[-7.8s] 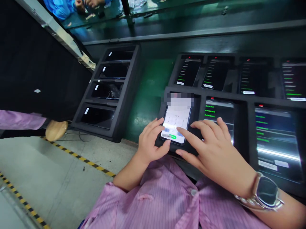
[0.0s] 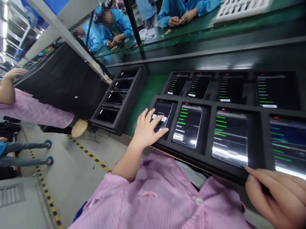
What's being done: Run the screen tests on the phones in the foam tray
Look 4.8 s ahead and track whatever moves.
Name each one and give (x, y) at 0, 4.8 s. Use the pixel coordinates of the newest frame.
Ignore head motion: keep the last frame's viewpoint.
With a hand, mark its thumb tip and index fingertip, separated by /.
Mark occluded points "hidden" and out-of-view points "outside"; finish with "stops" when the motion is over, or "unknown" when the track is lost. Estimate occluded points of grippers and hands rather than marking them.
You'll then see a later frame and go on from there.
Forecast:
blue-edged smartphone: (162, 115) (143, 108)
blue-edged smartphone: (290, 146) outside
left hand: (166, 128)/(162, 115) (135, 98)/(130, 78)

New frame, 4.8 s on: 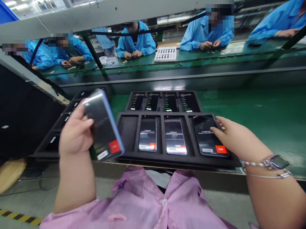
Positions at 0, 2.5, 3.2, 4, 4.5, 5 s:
blue-edged smartphone: (103, 125) hidden (127, 131) stops
blue-edged smartphone: (148, 133) (127, 129) (151, 134) stops
blue-edged smartphone: (209, 135) (201, 134) stops
left hand: (94, 118)/(89, 99) (128, 124)/(118, 102) (150, 160)/(148, 146) (119, 152)/(114, 143) (121, 153)/(117, 143) (151, 152)/(146, 136)
right hand: (209, 126)/(209, 123) (189, 135)/(188, 122) (173, 161)/(171, 144) unknown

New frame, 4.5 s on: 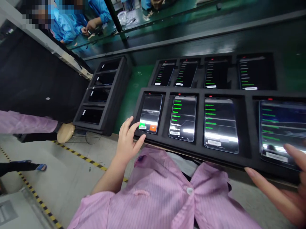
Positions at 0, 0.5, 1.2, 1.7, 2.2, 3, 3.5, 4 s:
black foam tray: (201, 123) (201, 123) (201, 123) (201, 123) (201, 123) (200, 124) (210, 116) (201, 125)
blue-edged smartphone: (151, 113) (151, 113) (151, 113) (151, 113) (151, 113) (154, 114) (149, 106) (152, 112)
blue-edged smartphone: (183, 118) (183, 118) (183, 118) (183, 118) (183, 118) (185, 118) (187, 110) (184, 119)
blue-edged smartphone: (221, 125) (221, 125) (221, 125) (221, 125) (221, 125) (221, 124) (242, 116) (223, 125)
blue-edged smartphone: (284, 132) (284, 132) (284, 132) (284, 132) (284, 132) (290, 135) outside (296, 137)
left hand: (144, 134)/(140, 124) (180, 139)/(174, 119) (181, 130)/(174, 112) (153, 121)/(142, 104) (150, 120)/(145, 111) (141, 122)/(130, 107) (121, 122)/(115, 110) (152, 105)/(146, 91)

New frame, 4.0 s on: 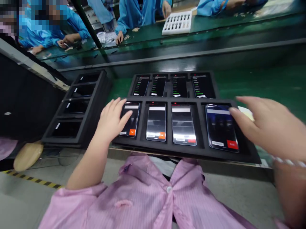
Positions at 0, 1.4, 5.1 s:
black foam tray: (169, 126) (169, 126) (170, 118)
blue-edged smartphone: (130, 119) (130, 119) (125, 112)
blue-edged smartphone: (156, 122) (156, 122) (156, 113)
blue-edged smartphone: (184, 124) (184, 124) (187, 115)
blue-edged smartphone: (222, 127) (222, 127) (234, 117)
left hand: (129, 112)/(124, 101) (132, 134)/(131, 122) (95, 127)/(93, 116)

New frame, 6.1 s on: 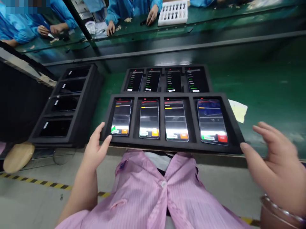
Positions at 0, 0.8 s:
left hand: (111, 135)/(106, 123) (143, 148)/(138, 130)

